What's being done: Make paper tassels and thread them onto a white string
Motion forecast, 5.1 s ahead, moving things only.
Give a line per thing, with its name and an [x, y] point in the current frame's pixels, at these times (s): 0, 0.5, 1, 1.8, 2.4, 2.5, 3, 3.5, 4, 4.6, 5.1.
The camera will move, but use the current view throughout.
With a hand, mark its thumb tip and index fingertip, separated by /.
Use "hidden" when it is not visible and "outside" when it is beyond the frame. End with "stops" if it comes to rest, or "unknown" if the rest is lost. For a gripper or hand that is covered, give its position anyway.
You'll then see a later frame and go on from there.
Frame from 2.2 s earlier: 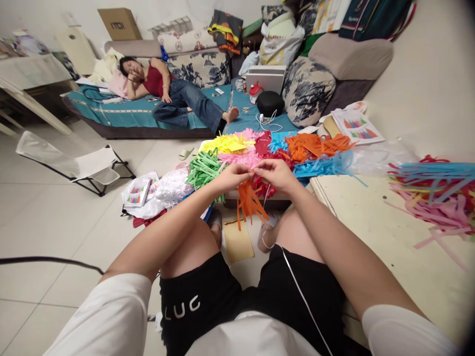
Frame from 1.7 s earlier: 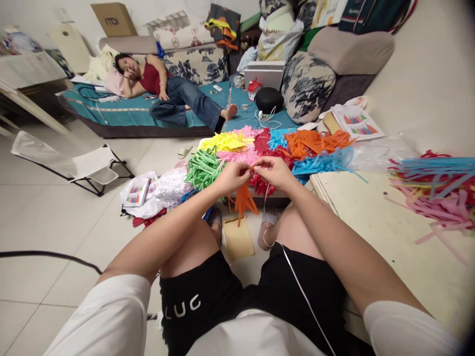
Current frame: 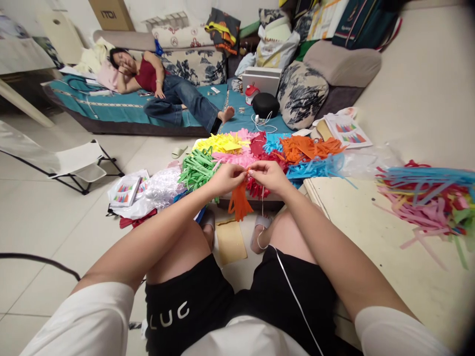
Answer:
orange paper tassel: [240, 200] [242, 199] [241, 199] [248, 196] [252, 198] [253, 197] [241, 196] [243, 198] [236, 197] [229, 197] [234, 203]
white string: [262, 218] [257, 217] [259, 218] [259, 223] [257, 227] [258, 228] [257, 221] stops
left hand: [246, 175]/[242, 183] [243, 176]/[241, 182] [240, 173]/[240, 176] [251, 181]/[251, 171] [252, 178]/[248, 171] [254, 177]/[248, 171] [241, 170]/[241, 165] [247, 171]/[241, 164] [247, 172]/[241, 168] [246, 176]/[240, 171] [247, 179]/[242, 172]
right hand: [246, 174]/[247, 172] [244, 174]/[247, 172] [244, 173]/[248, 172] [247, 175]/[252, 174] [249, 173]/[253, 175] [249, 173]/[253, 174] [242, 165]/[249, 163] [235, 175]/[247, 175] [237, 174]/[249, 174] [238, 176]/[246, 173] [241, 176]/[248, 175]

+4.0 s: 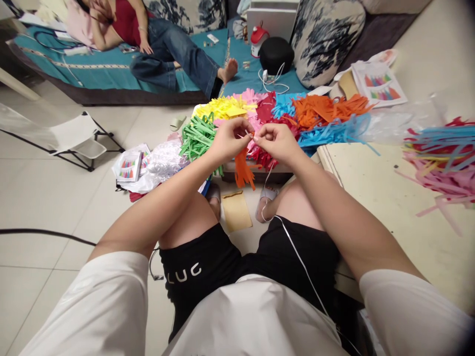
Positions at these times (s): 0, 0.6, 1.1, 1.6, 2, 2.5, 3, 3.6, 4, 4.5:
orange paper tassel: [243, 168] [236, 169] [241, 174] [245, 167] [254, 168] [256, 166] [250, 175] [250, 168] [253, 170] [252, 166]
left hand: [255, 139]/[248, 134] [253, 144]/[247, 138] [255, 146]/[250, 139] [259, 146]/[247, 137] [253, 147]/[251, 136] [259, 140]/[256, 138] [265, 144]/[259, 133] [242, 116]/[234, 111] [242, 119]/[234, 110] [249, 122]/[242, 110]
right hand: [244, 141]/[258, 142] [246, 144]/[255, 140] [249, 144]/[257, 142] [253, 141]/[257, 140] [254, 141]/[259, 140] [251, 142]/[262, 140] [257, 141]/[262, 144] [248, 144]/[255, 141] [238, 150]/[249, 148] [244, 148]/[245, 149]

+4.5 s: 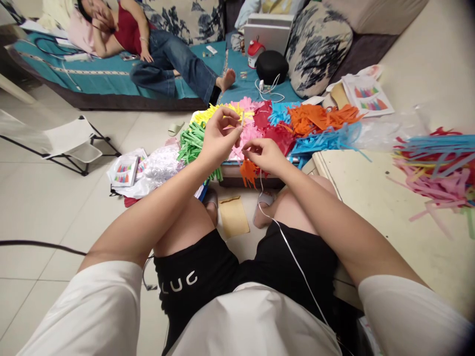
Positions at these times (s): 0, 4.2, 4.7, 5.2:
orange paper tassel: [249, 171] [258, 237] stops
blue paper tassel: [439, 145] [439, 145] [447, 266] [282, 146]
white string: [261, 194] [247, 197] [246, 193] [245, 193]
left hand: [246, 129]/[239, 117] [255, 117]/[225, 124] [239, 124]/[239, 125] [241, 136]/[241, 128]
right hand: [242, 153]/[242, 154] [464, 209]/[471, 208] [453, 256]/[461, 261] [280, 148]/[267, 147]

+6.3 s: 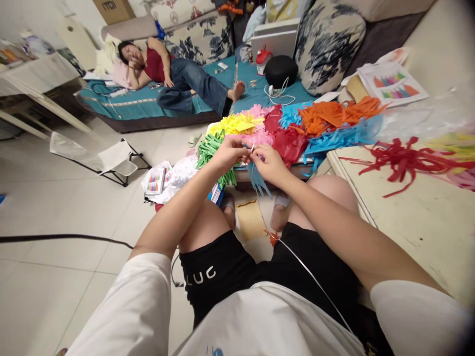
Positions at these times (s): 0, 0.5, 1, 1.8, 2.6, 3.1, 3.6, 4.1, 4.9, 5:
blue paper tassel: [257, 176] [252, 174] [250, 178] [257, 183] [250, 188] [245, 184] [249, 184] [249, 178] [255, 201] [257, 203]
white string: [260, 206] [272, 192] [273, 199] [273, 201] [272, 202] [270, 202] [274, 201] [270, 202] [291, 255] [291, 255]
left hand: [255, 151]/[250, 149] [257, 146]/[248, 146] [263, 153]/[252, 149] [265, 155]/[252, 149] [258, 158]/[253, 148] [251, 153]/[248, 151] [254, 157]/[257, 153] [262, 153]/[257, 152] [266, 165]/[259, 163] [267, 166]/[259, 164]
right hand: [248, 155]/[249, 162] [261, 132]/[267, 144] [250, 143]/[259, 151] [252, 141]/[262, 148] [249, 149]/[255, 153] [248, 152]/[250, 136] [258, 156]/[258, 153] [248, 149]/[261, 152] [260, 165]/[260, 165] [260, 166]/[261, 166]

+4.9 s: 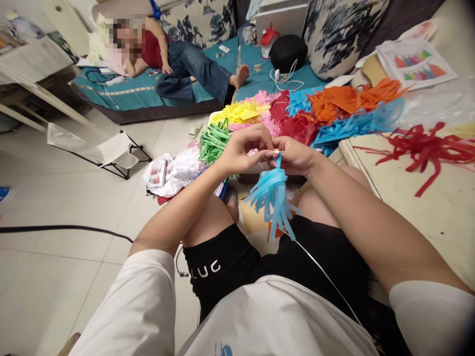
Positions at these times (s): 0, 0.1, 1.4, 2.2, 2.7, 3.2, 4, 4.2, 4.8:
blue paper tassel: [272, 193] [274, 195] [243, 171] [250, 192] [262, 211] [273, 228] stops
red paper tassel: [421, 148] [421, 148] [421, 148] [421, 148] [421, 148] [421, 148] [407, 155] [384, 117] [261, 132]
white string: [304, 251] [304, 251] [268, 190] [251, 172] [251, 183] [252, 193] [261, 191] [262, 192] [259, 187]
left hand: [279, 154]/[268, 152] [280, 154]/[268, 153] [217, 90]/[220, 115] [217, 96]/[217, 112] unknown
right hand: [271, 154]/[269, 155] [272, 155]/[270, 156] [253, 160]/[254, 157] [249, 184]/[251, 185] unknown

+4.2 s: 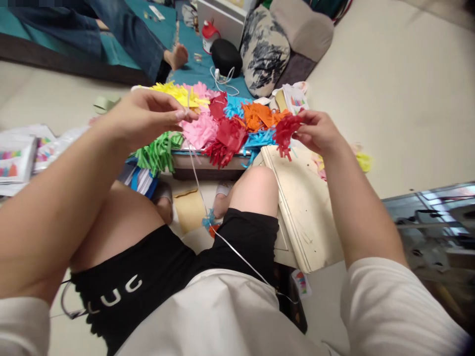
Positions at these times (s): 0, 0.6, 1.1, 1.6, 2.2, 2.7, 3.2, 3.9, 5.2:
red paper tassel: [286, 132] [197, 119] [200, 137] [198, 145] [197, 152] [197, 154] [162, 121] [182, 164] [186, 162]
white string: [198, 185] [195, 180] [196, 189] [196, 189] [196, 191] [202, 195] [197, 171] [210, 174] [214, 172]
left hand: [189, 107]/[182, 111] [192, 104]/[177, 108] [195, 117]/[180, 120] [191, 111]/[186, 119] [207, 130]/[192, 132] [208, 129]/[195, 134] [131, 65]/[129, 81] [200, 131]/[191, 129] [203, 138]/[197, 141]
right hand: [288, 132]/[293, 124] [200, 100]/[207, 105] [190, 122]/[200, 128] [184, 137]/[194, 138] [194, 119]/[193, 128] [194, 116]/[199, 133] [232, 107]/[235, 124] [187, 119]/[198, 127] [184, 126]/[196, 134]

